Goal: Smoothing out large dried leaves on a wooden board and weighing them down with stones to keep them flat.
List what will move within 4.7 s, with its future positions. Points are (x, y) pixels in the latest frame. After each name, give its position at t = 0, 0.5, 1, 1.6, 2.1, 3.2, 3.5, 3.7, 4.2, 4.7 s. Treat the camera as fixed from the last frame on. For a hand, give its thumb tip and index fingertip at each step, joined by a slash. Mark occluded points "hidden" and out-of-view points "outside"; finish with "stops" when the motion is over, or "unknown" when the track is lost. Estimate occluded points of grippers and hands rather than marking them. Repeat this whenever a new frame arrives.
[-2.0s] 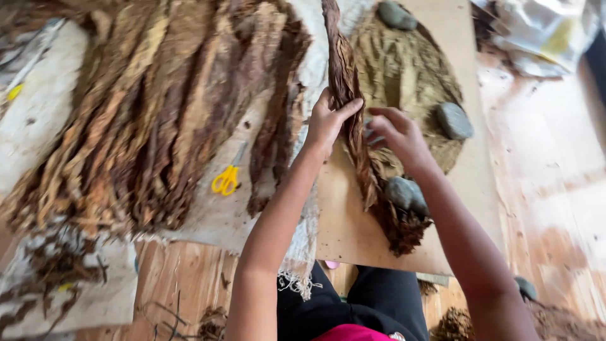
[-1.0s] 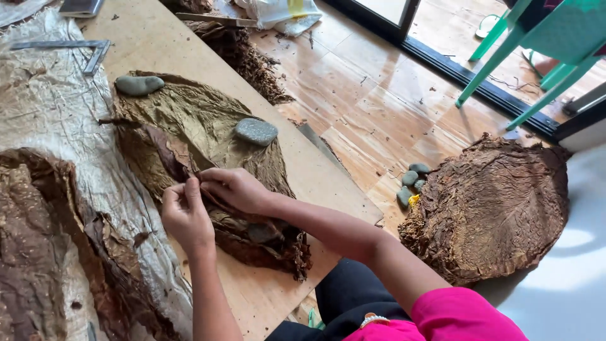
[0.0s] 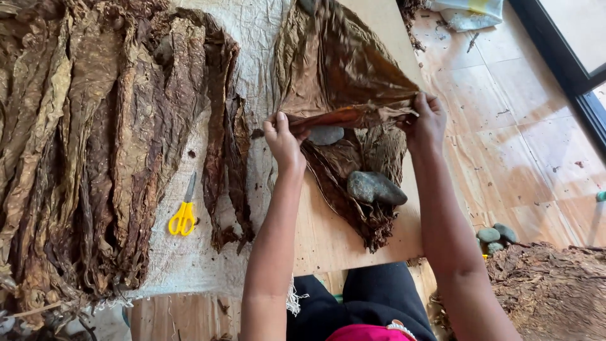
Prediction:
large dark brown dried leaf: (341, 81) (362, 134) (373, 184) (366, 154) (360, 172) (346, 182) (360, 178) (370, 166) (347, 127) (361, 120)
left hand: (279, 114)/(280, 116) (296, 171)/(303, 154) (338, 119)/(336, 118) (343, 118)/(339, 121) (304, 121)/(297, 120) (301, 138)/(299, 108) (309, 146)/(312, 97) (309, 95)/(328, 73) (248, 58)/(249, 70) (312, 27)/(309, 17)
right hand: (420, 94)/(418, 98) (452, 149)/(444, 137) (372, 126)/(373, 125) (364, 137)/(368, 110) (408, 118)/(406, 113) (388, 133)/(385, 121) (411, 89)/(366, 92) (378, 81)/(361, 67) (401, 59)/(401, 48) (413, 33)/(380, 66)

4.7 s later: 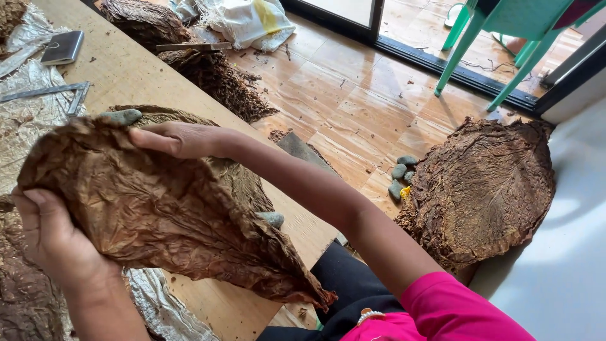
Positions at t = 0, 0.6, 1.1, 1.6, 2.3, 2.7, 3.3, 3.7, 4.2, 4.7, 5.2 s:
large dark brown dried leaf: (166, 208) (166, 214) (171, 219) (149, 209) (152, 213) (147, 210) (164, 200) (193, 213) (230, 229) (232, 230) (184, 189)
left hand: (41, 189)/(43, 177) (42, 169)/(41, 168) (61, 180)/(18, 162) unknown
right hand: (134, 136)/(154, 158) (67, 153)/(76, 156) (75, 163)/(68, 155) (100, 155)/(99, 143) (66, 157)/(43, 145) (75, 150)/(67, 135) (98, 143)/(86, 101) (211, 209)/(219, 210) (258, 171)/(263, 168) (276, 149)/(275, 152) (236, 91)/(245, 97)

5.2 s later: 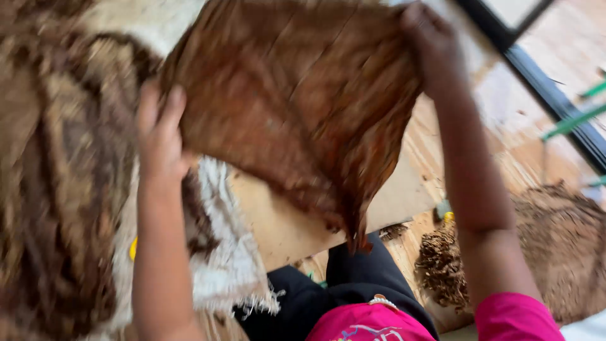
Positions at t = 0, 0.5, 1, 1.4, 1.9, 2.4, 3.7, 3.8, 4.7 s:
large dark brown dried leaf: (298, 99) (278, 89) (277, 92) (277, 91) (281, 99) (291, 111) (282, 106) (279, 103) (274, 97)
large tapered grey stone: (333, 173) (333, 173) (333, 173) (333, 173) (333, 173) (333, 173) (333, 173) (327, 168) (358, 117)
left hand: (180, 90)/(175, 77) (238, 102)/(211, 93) (296, 122)/(272, 105) (290, 146)/(284, 114) (262, 150)/(247, 125) (275, 167)/(260, 143) (314, 156)/(314, 137) (311, 148)/(308, 126) (309, 130)/(312, 124)
right hand: (398, 23)/(402, 36) (326, 78)/(334, 67) (314, 107)/(322, 105) (313, 117)/(305, 102) (340, 114)/(339, 96) (352, 139)/(351, 118) (339, 165)/(347, 141) (333, 178)/(336, 148) (369, 131)/(345, 107)

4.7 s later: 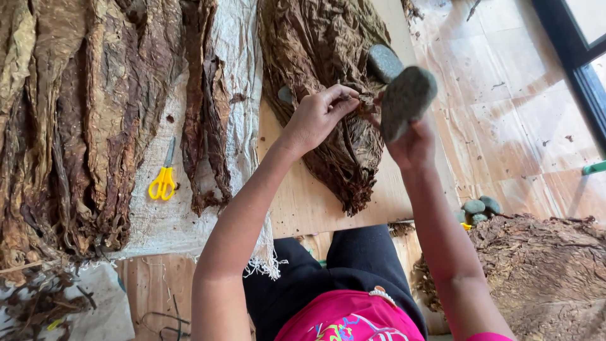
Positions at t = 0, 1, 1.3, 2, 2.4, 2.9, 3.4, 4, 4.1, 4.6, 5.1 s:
large dark brown dried leaf: (327, 62) (330, 87) (329, 86) (331, 65) (339, 69) (341, 74) (343, 70) (340, 77) stops
large tapered grey stone: (407, 101) (369, 147) (349, 151) (353, 159) stops
flat speckled grey stone: (385, 63) (385, 63) (385, 63) (385, 63) (385, 63) (385, 63) (393, 63) (402, 63) (397, 65) (411, 39) (410, 47)
left hand: (355, 104)/(358, 99) (347, 175)/(348, 168) (349, 178)/(351, 177) (333, 80)/(334, 69) (353, 82)/(338, 52) (356, 89)/(341, 57) (378, 72)/(357, 51) (358, 86)/(355, 55) stops
right hand: (417, 119)/(395, 88) (369, 161)/(385, 137) (355, 161)/(362, 141) (356, 42)/(371, 51) (377, 20)/(385, 22) (387, 38)/(392, 52) (392, 40)/(402, 41) (386, 84)/(392, 67) (381, 91)/(393, 68) (417, 50)/(402, 36) (423, 48)/(413, 42)

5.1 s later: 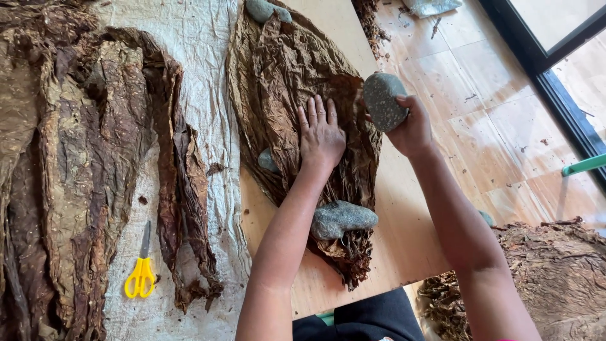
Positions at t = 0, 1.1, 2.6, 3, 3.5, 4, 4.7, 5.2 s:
large dark brown dried leaf: (317, 123) (317, 121) (307, 136) (313, 136) (307, 131) (313, 127) (314, 129) (319, 132)
flat speckled grey stone: (385, 100) (360, 112) stops
smooth oval grey stone: (268, 160) (268, 160) (256, 145) (325, 88) (295, 122) (281, 140) stops
left hand: (338, 130)/(330, 100) (346, 127)/(328, 99) (241, 118)/(249, 109) (291, 134)/(278, 144) (262, 141)/(246, 128) (227, 127)/(224, 116) (278, 46)/(270, 44) (285, 65)/(279, 70)
right hand: (397, 96)/(387, 90) (358, 85)/(361, 75) (271, 145)/(257, 120) (339, 72)/(328, 51) (292, 147)/(291, 101) (286, 110)/(283, 102) (280, 104)/(291, 91) (286, 103)/(303, 102)

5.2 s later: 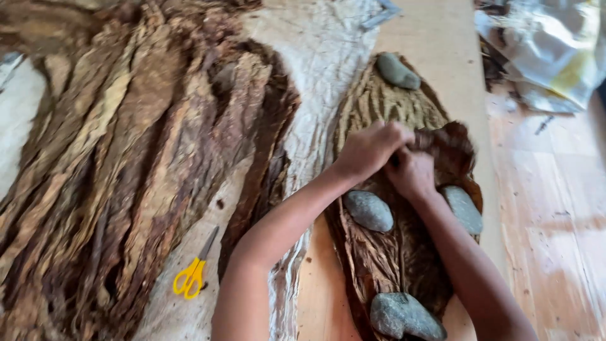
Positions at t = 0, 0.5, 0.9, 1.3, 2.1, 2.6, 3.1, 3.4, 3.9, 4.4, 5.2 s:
large dark brown dried leaf: (402, 208) (399, 193) (401, 190) (406, 204) (397, 191) (399, 189) (418, 234) (410, 229) (403, 192) (391, 196) (393, 200)
left hand: (403, 139)/(394, 141) (362, 169)/(367, 133) (332, 172)/(330, 145) (364, 209)/(372, 198) (350, 149)/(356, 140) (367, 112)/(363, 114) (407, 262)/(402, 256) (395, 262)/(390, 259) (381, 108)/(400, 96) (339, 108)/(350, 101) (401, 140)/(395, 114)
right hand: (376, 163)/(392, 167) (445, 175)/(448, 168) (452, 221)/(455, 196) (417, 293)/(411, 271) (399, 237)/(401, 216) (375, 226)/(372, 194) (383, 227)/(384, 225) (388, 217)/(392, 216) (397, 144)/(403, 139) (384, 139)/(392, 100) (392, 93)/(402, 72)

